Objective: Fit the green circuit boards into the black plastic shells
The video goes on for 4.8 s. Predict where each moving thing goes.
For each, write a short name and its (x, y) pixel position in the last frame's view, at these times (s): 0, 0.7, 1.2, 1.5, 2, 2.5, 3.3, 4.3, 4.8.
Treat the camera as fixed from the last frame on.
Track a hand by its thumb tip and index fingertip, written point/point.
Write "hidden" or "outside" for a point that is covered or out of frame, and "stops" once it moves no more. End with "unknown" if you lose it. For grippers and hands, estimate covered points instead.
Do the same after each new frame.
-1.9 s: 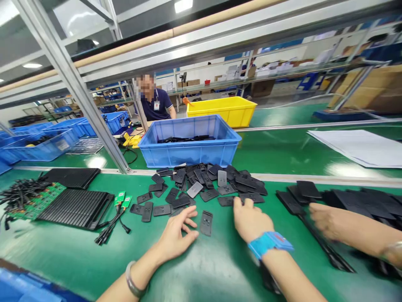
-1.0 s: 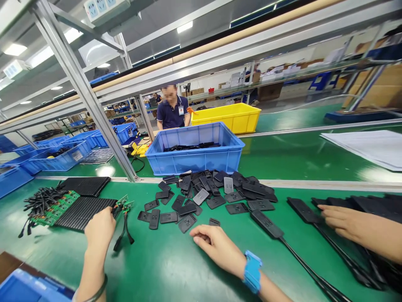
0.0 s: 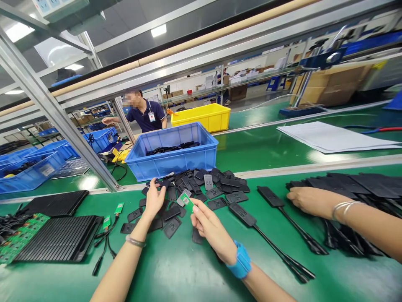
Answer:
green circuit board with cables: (186, 200) (175, 217) (170, 223) (168, 224) (168, 225) (165, 227) (166, 217) hidden hidden
black plastic shell base: hidden (167, 221) (170, 223) (169, 225) (169, 226) (166, 227) (167, 217) (182, 232) hidden
black plastic shell cover: hidden hidden hidden hidden hidden hidden (194, 219) (181, 230) (198, 224)
left hand: (165, 187)/(158, 179) (176, 226)/(176, 214) (179, 229)/(174, 215) (171, 220)/(172, 217) (170, 222)/(169, 218) (168, 224)/(168, 220) (177, 226)/(171, 214) (191, 243)/(187, 219) (194, 254)/(186, 217)
right hand: (192, 205)/(185, 201) (186, 220)/(179, 212) (182, 227)/(174, 223) (181, 232)/(174, 225) (175, 236)/(183, 247) (176, 233)/(184, 244) (201, 221)/(192, 211) (183, 216)/(184, 228) (203, 231)/(196, 218)

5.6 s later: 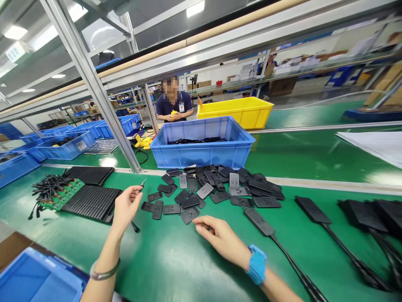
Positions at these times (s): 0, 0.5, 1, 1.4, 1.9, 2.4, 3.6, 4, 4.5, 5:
green circuit board with cables: (143, 184) (213, 189) (205, 193) (196, 200) (192, 204) (191, 208) (191, 213) (178, 199) (188, 205) (193, 206)
black plastic shell base: hidden hidden (189, 182) (197, 212) (192, 208) (192, 207) (191, 213) (178, 200) (187, 207) (192, 206)
black plastic shell cover: hidden hidden hidden hidden hidden hidden hidden hidden (203, 205) (212, 204)
left hand: (143, 194)/(143, 190) (188, 184)/(189, 180) (192, 186)/(190, 186) (198, 211)/(196, 200) (193, 208)/(192, 196) (194, 207)/(194, 199) (192, 210)/(191, 206) (184, 197)/(183, 197) (195, 206)/(194, 205) (202, 217)/(198, 207)
right hand: (198, 227)/(192, 225) (222, 198)/(214, 192) (213, 206)/(207, 195) (210, 214)/(198, 205) (211, 217)/(199, 206) (205, 222)/(194, 212) (197, 220)/(204, 229) (204, 216)/(202, 215) (205, 222)/(194, 207) (214, 204)/(213, 198)

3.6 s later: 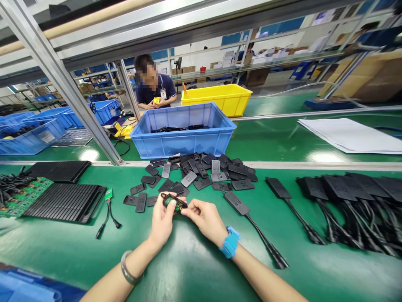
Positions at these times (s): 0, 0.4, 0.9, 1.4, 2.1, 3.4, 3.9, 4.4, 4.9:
green circuit board with cables: (175, 204) (161, 190) (171, 196) (176, 196) hidden hidden hidden hidden hidden
black plastic shell base: (175, 203) (161, 191) (171, 196) (176, 196) (186, 208) (188, 208) hidden hidden hidden
black plastic shell cover: hidden hidden (186, 194) (194, 192) (186, 206) (187, 206) (204, 199) (241, 204) (239, 204)
green circuit board with cables: (109, 194) (109, 194) (109, 194) (109, 194) (109, 194) (109, 194) (109, 194) (109, 194) (138, 188)
left hand: (176, 200)/(175, 196) (168, 187)/(167, 187) (179, 195)/(178, 194) (186, 206)/(182, 195) (194, 217)/(191, 198) (194, 218)/(191, 196) (196, 229)/(205, 209) (150, 191)/(153, 180) (135, 201)/(138, 193)
right hand: (181, 209)/(188, 217) (188, 204)/(186, 202) (189, 208)/(179, 195) (197, 192)/(196, 186) (191, 194)/(187, 199) (192, 195)/(190, 204) (207, 205)/(203, 186) (216, 198)/(210, 194) (178, 216)/(173, 204)

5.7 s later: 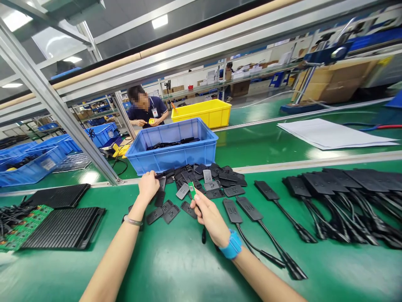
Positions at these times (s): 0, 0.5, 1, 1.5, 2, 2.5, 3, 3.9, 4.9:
green circuit board with cables: (192, 190) (191, 193) (175, 206) (169, 213) (165, 215) (165, 215) (163, 216) (170, 211) hidden
black plastic shell base: hidden (169, 172) (165, 203) (170, 211) (168, 214) (167, 215) (165, 216) (172, 212) (177, 219)
black plastic shell cover: hidden hidden hidden hidden hidden hidden hidden (187, 208) (179, 218)
left hand: (155, 178)/(156, 175) (166, 176)/(166, 176) (171, 211)/(169, 194) (173, 211)/(175, 203) (167, 209)/(167, 204) (168, 210)/(167, 207) (166, 212)/(166, 209) (179, 220)/(176, 208) (187, 230)/(184, 212)
right hand: (192, 196)/(189, 187) (194, 197)/(190, 189) (187, 209)/(177, 202) (181, 220)/(171, 213) (175, 224)/(184, 235) (173, 225)/(180, 239) (173, 224)/(179, 234) (189, 205)/(187, 195) (179, 215)/(183, 206)

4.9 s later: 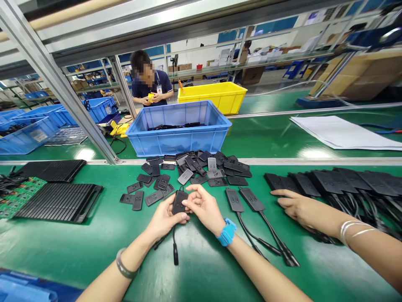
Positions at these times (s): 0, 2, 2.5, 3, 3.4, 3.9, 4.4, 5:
black plastic shell cover: (180, 202) hidden hidden (234, 196) stops
panel of green circuit boards with cables: hidden (4, 206) (0, 200) outside (172, 194) (176, 197) (179, 199) (178, 201)
left hand: (190, 215)/(186, 197) (37, 190)/(33, 176) (24, 186)/(25, 188) outside (161, 192)/(160, 189) (171, 193)/(172, 194) (174, 199)/(174, 204) (181, 203)/(179, 205)

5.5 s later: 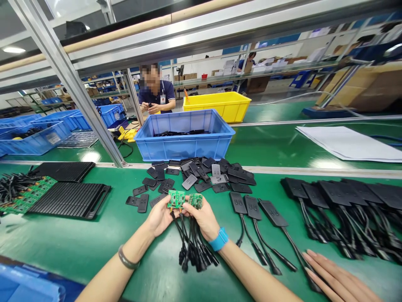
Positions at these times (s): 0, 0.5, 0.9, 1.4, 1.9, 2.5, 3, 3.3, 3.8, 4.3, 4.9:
panel of green circuit boards with cables: (185, 200) (186, 204) (187, 206) (190, 204) (159, 186) (121, 188) stops
green circuit board with cables: hidden hidden hidden hidden (188, 195) (187, 194) (190, 193) (177, 206) (182, 195) (182, 193) (178, 195)
black plastic shell base: hidden hidden hidden hidden hidden hidden hidden hidden (174, 163) (171, 164) (172, 192)
left hand: (173, 195)/(181, 197) (181, 204)/(184, 202) (185, 210)/(184, 212) (193, 222)/(186, 194) (162, 197)/(160, 184) (147, 194)/(142, 175) (178, 187)/(174, 173) (162, 168)/(157, 161) (172, 166)/(171, 165) (168, 165)/(170, 166) (177, 198)/(176, 184)
right hand: (184, 201)/(188, 198) (184, 203)/(185, 194) (184, 205)/(184, 201) (191, 197)/(187, 190) (185, 202)/(183, 203) (188, 201)/(191, 195) (190, 201)/(193, 194) (184, 213)/(180, 202) (187, 206)/(185, 194) (187, 204)/(187, 193) (189, 204)/(185, 197)

